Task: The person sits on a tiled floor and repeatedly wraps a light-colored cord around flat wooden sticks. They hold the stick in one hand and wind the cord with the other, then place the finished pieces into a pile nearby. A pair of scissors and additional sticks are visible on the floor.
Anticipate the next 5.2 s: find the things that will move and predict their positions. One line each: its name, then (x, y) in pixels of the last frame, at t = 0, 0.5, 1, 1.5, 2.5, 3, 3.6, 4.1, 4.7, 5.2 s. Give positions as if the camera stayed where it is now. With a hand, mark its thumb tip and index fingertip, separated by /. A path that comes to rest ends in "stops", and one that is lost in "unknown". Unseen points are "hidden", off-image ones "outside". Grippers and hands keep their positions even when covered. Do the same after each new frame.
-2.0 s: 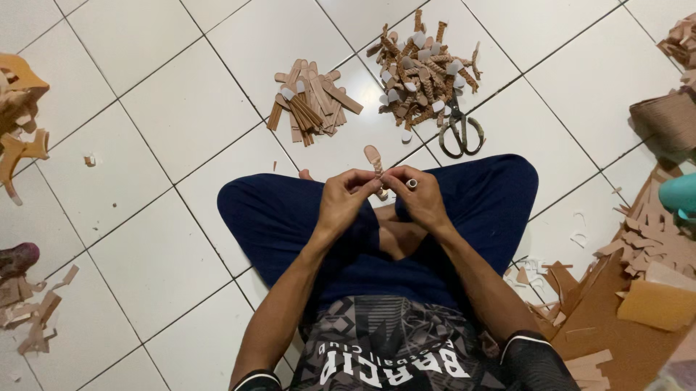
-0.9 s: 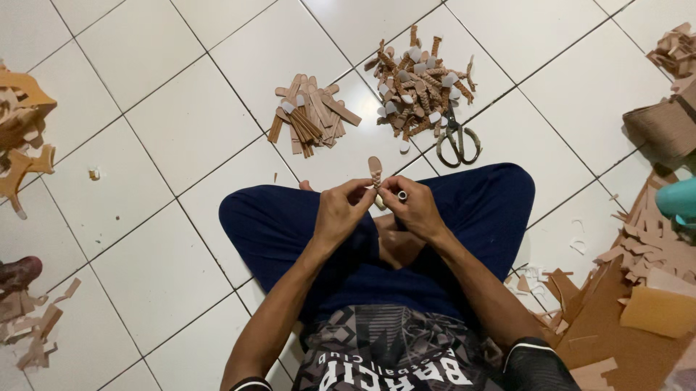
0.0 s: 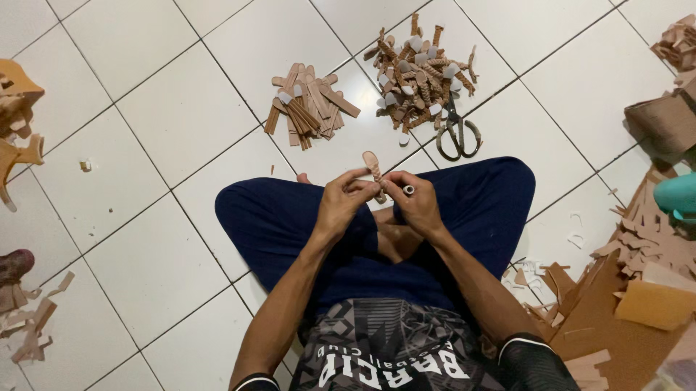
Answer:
braided tan strip with rounded tab: (375, 172) (369, 166) (373, 170) (373, 171) (373, 166) (376, 164) (381, 162) (374, 162) (373, 159) (376, 156)
small tube-shaped tool with white ring end: (408, 190) (414, 181) (404, 188) (402, 186) (404, 191) (406, 183) (413, 185) (410, 184) (411, 180) (408, 176)
left hand: (376, 188)/(374, 173) (368, 180)/(368, 173) (371, 184)/(371, 175) (372, 187)/(369, 180) (371, 180)/(371, 176) (372, 179)/(373, 175) (378, 179)/(381, 180) (372, 177)/(379, 172) (373, 178)/(372, 171) (380, 172)/(382, 171)
right hand: (385, 184)/(382, 181) (386, 179)/(389, 163) (383, 184)/(383, 175) (384, 186)/(385, 179) (379, 183)/(378, 179) (381, 180)/(379, 179) (388, 177)/(386, 175) (384, 179)/(382, 173) (386, 175)/(386, 167) (385, 170)/(382, 173)

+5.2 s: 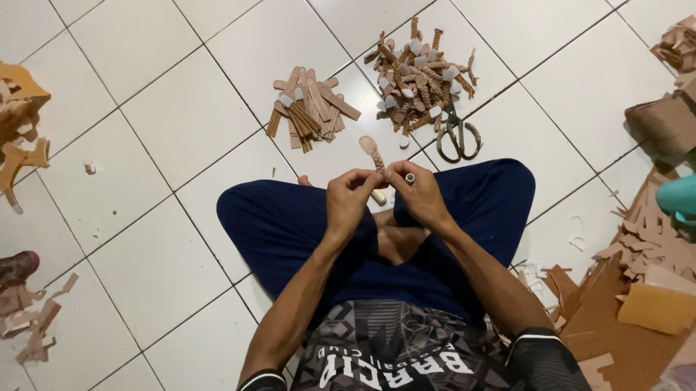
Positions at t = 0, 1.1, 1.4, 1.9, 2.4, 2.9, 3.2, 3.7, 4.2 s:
braided tan strip with rounded tab: (376, 159) (373, 162) (371, 161) (367, 158) (377, 182) (369, 189) (375, 198) (362, 194) (343, 185)
small tube-shaped tool with white ring end: (409, 178) (412, 178) (403, 189) (407, 185) (415, 190) (428, 174) (442, 163) (412, 193) (404, 210)
left hand: (380, 174)/(383, 174) (375, 181)/(373, 179) (371, 179)/(379, 184) (372, 174)/(375, 165) (387, 193)/(383, 179) (380, 188)/(380, 185) (391, 197)/(393, 194) (372, 193)/(373, 188) (346, 178)/(352, 180)
right hand: (386, 172)/(383, 176) (387, 178)/(385, 178) (385, 179)/(389, 172) (383, 178)/(380, 172) (392, 187)/(394, 180) (399, 170)/(393, 175) (410, 155)/(400, 160) (383, 188)/(380, 179) (377, 202)/(376, 194)

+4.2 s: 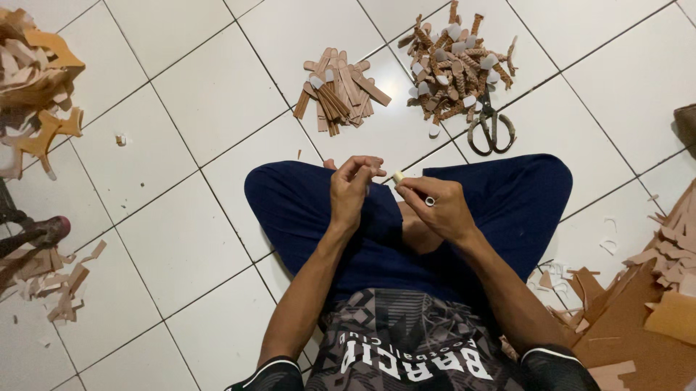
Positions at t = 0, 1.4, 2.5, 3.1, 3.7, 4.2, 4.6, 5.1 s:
braided tan strip with rounded tab: (367, 172) (381, 178) (388, 172) (385, 182) (379, 165) (384, 99) (402, 103) (425, 108)
small tube-shaped tool with white ring end: (428, 201) (424, 206) (411, 188) (415, 175) (451, 177) (446, 222) (451, 165) (429, 165)
left hand: (370, 165)/(376, 168) (391, 175)/(387, 167) (398, 171)/(384, 134) (395, 189)/(397, 142) (386, 164)/(379, 160) (392, 107)/(377, 89) (395, 131)/(375, 105) (339, 73)/(313, 72)
right hand: (401, 191)/(400, 183) (400, 195)/(403, 189) (406, 190)/(411, 181) (398, 203)/(390, 188) (431, 177)/(419, 173) (427, 221)/(430, 236) (437, 154)/(433, 175) (402, 152)/(406, 172)

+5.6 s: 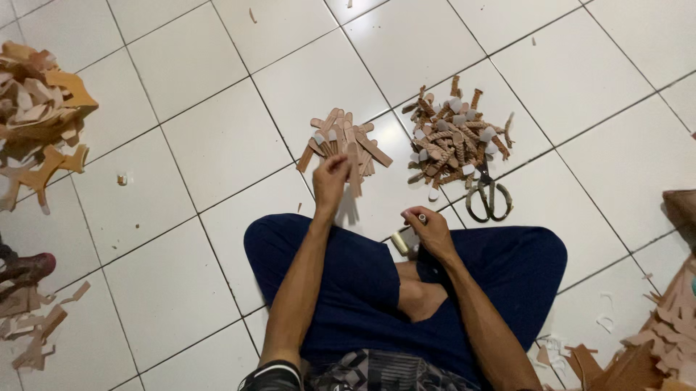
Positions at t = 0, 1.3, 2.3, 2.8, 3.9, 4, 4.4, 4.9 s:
tan slit strip with rounded tab: (353, 169) (398, 238) (394, 241) (378, 224) (406, 235) (409, 239) (400, 232) (402, 236)
small tube-shaped tool with white ring end: (422, 218) (431, 226) (429, 238) (451, 227) (433, 234) (430, 234) stops
left hand: (351, 156)/(351, 149) (400, 232)/(399, 225) (394, 233)/(396, 230) (375, 215)/(377, 212) (403, 236)/(403, 230) (401, 239)/(401, 233) (396, 230)/(397, 223) (396, 236)/(398, 229)
right hand: (400, 208)/(397, 210) (407, 226)/(405, 221) (403, 233)/(402, 227) (426, 224)/(426, 213) (413, 230)/(408, 231) (412, 230)/(406, 230) stops

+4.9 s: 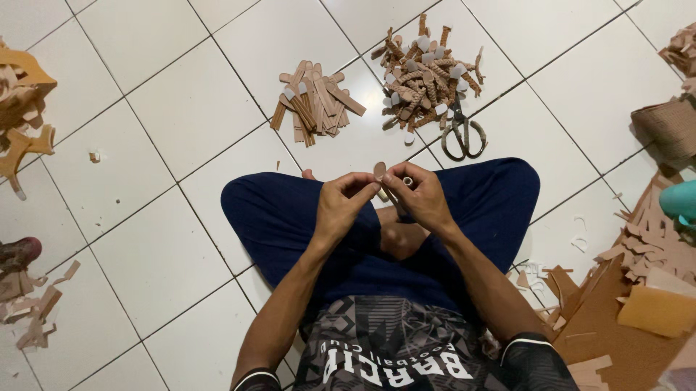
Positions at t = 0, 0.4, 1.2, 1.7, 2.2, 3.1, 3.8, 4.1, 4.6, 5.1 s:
small tube-shaped tool with white ring end: (407, 181) (405, 184) (408, 179) (409, 180) (404, 179) (394, 196) (407, 184) (403, 185) (403, 182) (402, 177)

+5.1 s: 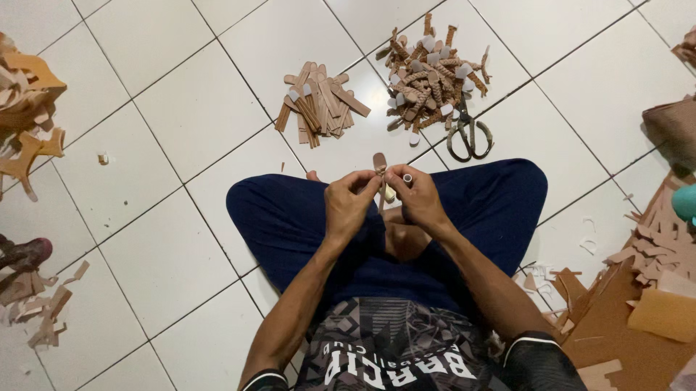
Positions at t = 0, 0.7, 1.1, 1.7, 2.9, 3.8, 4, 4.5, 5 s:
tan slit strip with rounded tab: (383, 178) (371, 174) (380, 177) (383, 181) (379, 177) (381, 172) (386, 170) (389, 172) (379, 164)
small tube-shaped tool with white ring end: (407, 178) (425, 174) (410, 185) (411, 184) (411, 187) (408, 175) (415, 176) (417, 170) (407, 178)
right hand: (386, 174)/(381, 179) (403, 162)/(398, 160) (386, 184)/(383, 178) (390, 183)/(389, 179) (386, 184)/(385, 179) (386, 172)/(383, 175) (393, 171)/(388, 171) (389, 162)/(386, 157) (387, 173)/(388, 166)

